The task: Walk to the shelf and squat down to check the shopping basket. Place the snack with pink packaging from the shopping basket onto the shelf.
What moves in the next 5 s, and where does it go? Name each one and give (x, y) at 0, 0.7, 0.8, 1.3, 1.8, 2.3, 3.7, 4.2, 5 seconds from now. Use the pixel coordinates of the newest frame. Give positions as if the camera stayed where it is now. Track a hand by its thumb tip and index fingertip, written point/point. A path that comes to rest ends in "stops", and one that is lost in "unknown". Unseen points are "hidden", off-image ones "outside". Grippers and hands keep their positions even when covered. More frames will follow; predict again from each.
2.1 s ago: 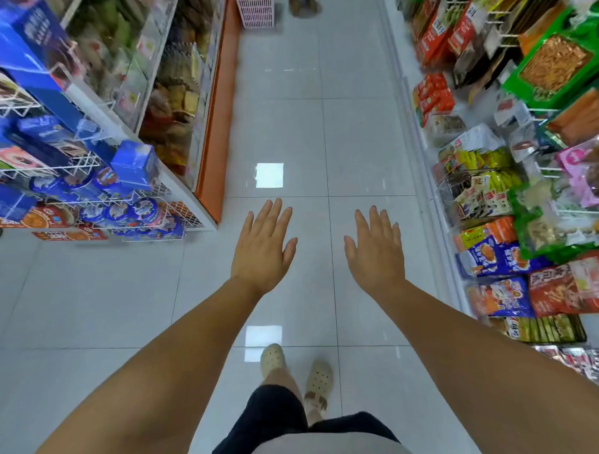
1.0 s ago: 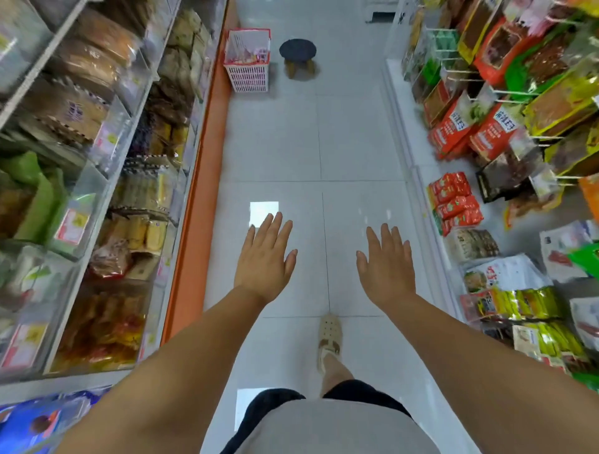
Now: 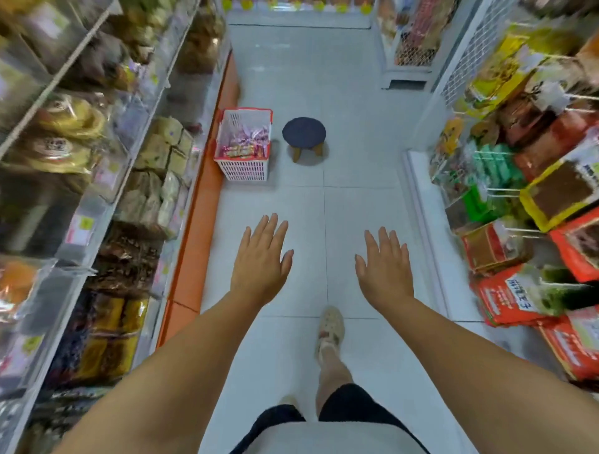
small pink snack bar: hidden hidden hidden hidden hidden hidden (247, 135) (240, 118) (209, 78)
left hand: (288, 241)/(281, 215) (280, 89)/(272, 76) (278, 76)/(270, 65) (267, 35)/(257, 31) (246, 31)/(234, 30) (229, 47)/(216, 51) (248, 130)/(245, 131) (241, 113)/(239, 114) (221, 79)/(213, 76)
right hand: (362, 246)/(372, 222) (331, 87)/(336, 76) (325, 75)/(329, 64) (304, 28)/(303, 19) (267, 20)/(261, 15) (236, 33)/(226, 32) (248, 126)/(242, 130) (244, 106)/(241, 108) (211, 68)/(206, 59)

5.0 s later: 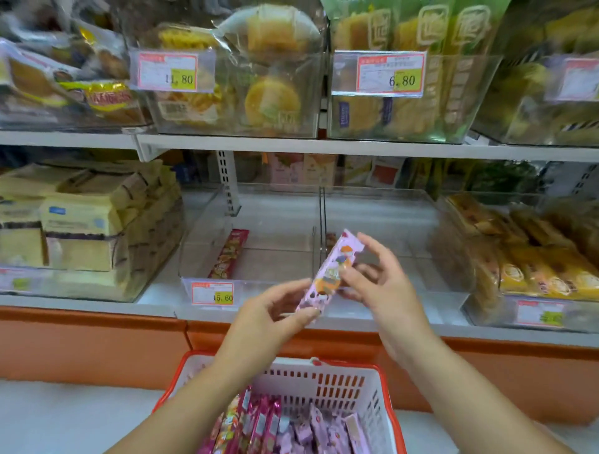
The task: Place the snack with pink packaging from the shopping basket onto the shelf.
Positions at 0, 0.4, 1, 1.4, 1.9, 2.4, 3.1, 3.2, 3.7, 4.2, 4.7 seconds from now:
small pink snack bar: (330, 272) (344, 270) (336, 282) stops
small pink snack bar: hidden hidden hidden hidden outside (310, 447) (342, 308) (365, 245) (352, 283) stops
left hand: (315, 305)/(315, 273) (310, 282)/(308, 262) (285, 298)/(286, 278) (274, 429)/(277, 405) outside outside/(303, 443) (319, 343)/(319, 302) (318, 290)/(315, 252) (328, 256)/(320, 228) (317, 253)/(310, 226) (283, 441)/(291, 427)
right hand: (346, 261)/(361, 233) (344, 270)/(348, 269) (343, 229)/(342, 220) (316, 378)/(309, 375) outside (319, 432)/(319, 417) (345, 311)/(358, 269) (371, 248)/(385, 215) (349, 281)/(355, 278) (361, 259)/(362, 247) (335, 413)/(330, 414)

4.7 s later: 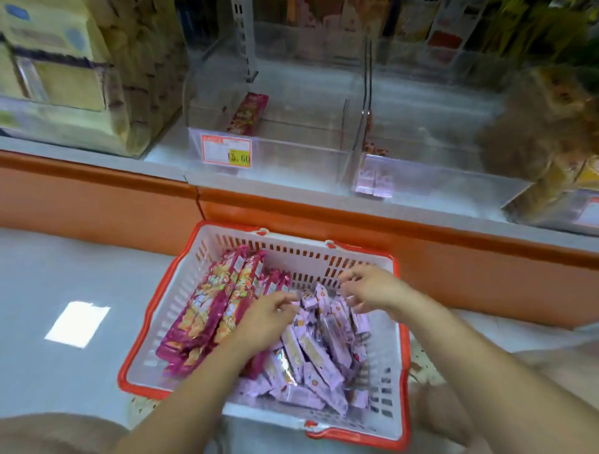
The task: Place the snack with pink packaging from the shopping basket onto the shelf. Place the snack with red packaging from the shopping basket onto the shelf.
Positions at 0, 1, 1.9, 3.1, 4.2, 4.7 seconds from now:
small pink snack bar: hidden (323, 320) (441, 113) (402, 178) stops
long red snack pack: (240, 298) (240, 298) (240, 298) (240, 298) (264, 269) (270, 155)
left hand: (294, 305)/(302, 297) (307, 294)/(313, 300) (383, 94)/(373, 54) (266, 300)/(270, 282) (239, 326)/(229, 290) (205, 185)/(209, 161)
right hand: (347, 289)/(341, 290) (318, 345)/(328, 317) (428, 130)/(436, 132) (324, 299)/(320, 297) (258, 271)/(253, 262) (253, 138)/(261, 118)

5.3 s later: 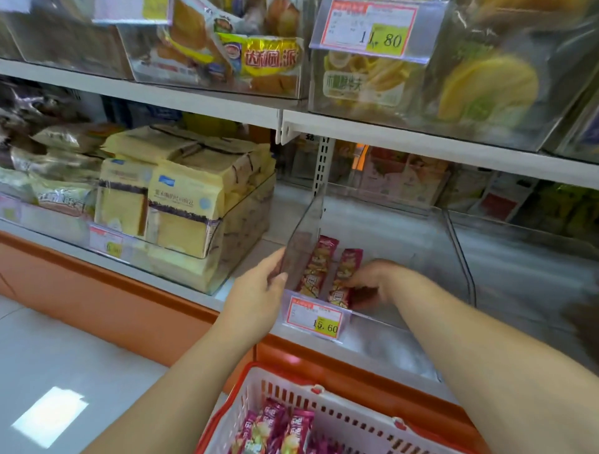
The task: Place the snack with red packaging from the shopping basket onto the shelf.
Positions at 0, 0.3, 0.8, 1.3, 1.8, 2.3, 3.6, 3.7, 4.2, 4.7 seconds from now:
long red snack pack: (343, 279) (332, 276) stops
long red snack pack: (296, 434) (296, 434) (296, 434) outside outside (377, 361) (352, 289) stops
left hand: (284, 272)/(291, 238) (282, 280)/(296, 249) outside/(272, 449) outside outside outside/(332, 385) (265, 350)/(273, 329) (261, 399)/(269, 376) outside outside
right hand: (340, 290)/(341, 291) (332, 285)/(331, 287) (349, 401)/(340, 387) outside outside (368, 363)/(384, 318) (389, 282)/(386, 266) (386, 328)/(380, 314) outside outside

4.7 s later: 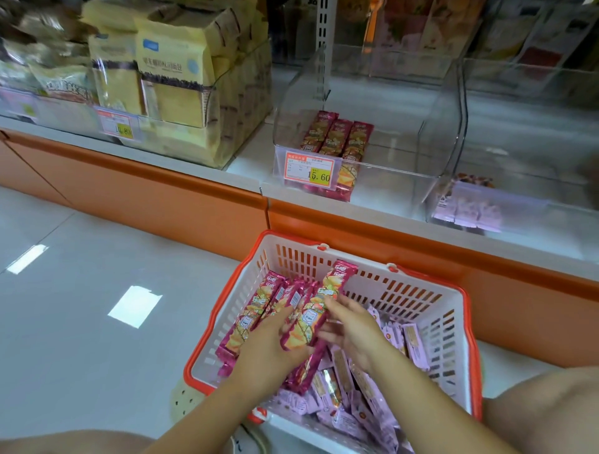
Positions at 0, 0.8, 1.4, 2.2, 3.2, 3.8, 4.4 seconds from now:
long red snack pack: (317, 308) (333, 261) (390, 110) (374, 164) stops
long red snack pack: hidden hidden hidden (264, 305) (334, 319) (349, 314) (391, 176)
left hand: (313, 346)/(295, 298) (310, 326)/(312, 284) (281, 118)/(277, 95) (251, 171)/(254, 161) (321, 349)/(321, 314) (321, 349)/(327, 328) (333, 212)/(342, 196)
right hand: (321, 300)/(324, 296) (333, 264)/(343, 234) (380, 100)/(399, 90) (395, 107)/(392, 80) (323, 312)/(328, 317) (356, 302)/(351, 292) (398, 179)/(396, 146)

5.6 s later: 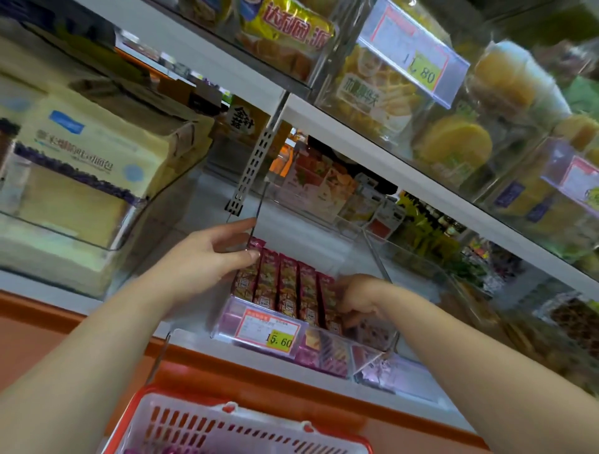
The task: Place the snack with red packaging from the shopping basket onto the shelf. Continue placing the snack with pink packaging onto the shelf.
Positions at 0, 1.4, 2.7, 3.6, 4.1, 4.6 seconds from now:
long red snack pack: (330, 309) (362, 343) stops
small pink snack bar: hidden outside (448, 349) (419, 371) stops
left hand: (261, 254)/(259, 215) outside (413, 309)/(404, 274) (344, 445)/(351, 421) outside outside
right hand: (343, 310)/(329, 290) outside (431, 345)/(427, 333) (443, 406)/(435, 403) outside outside

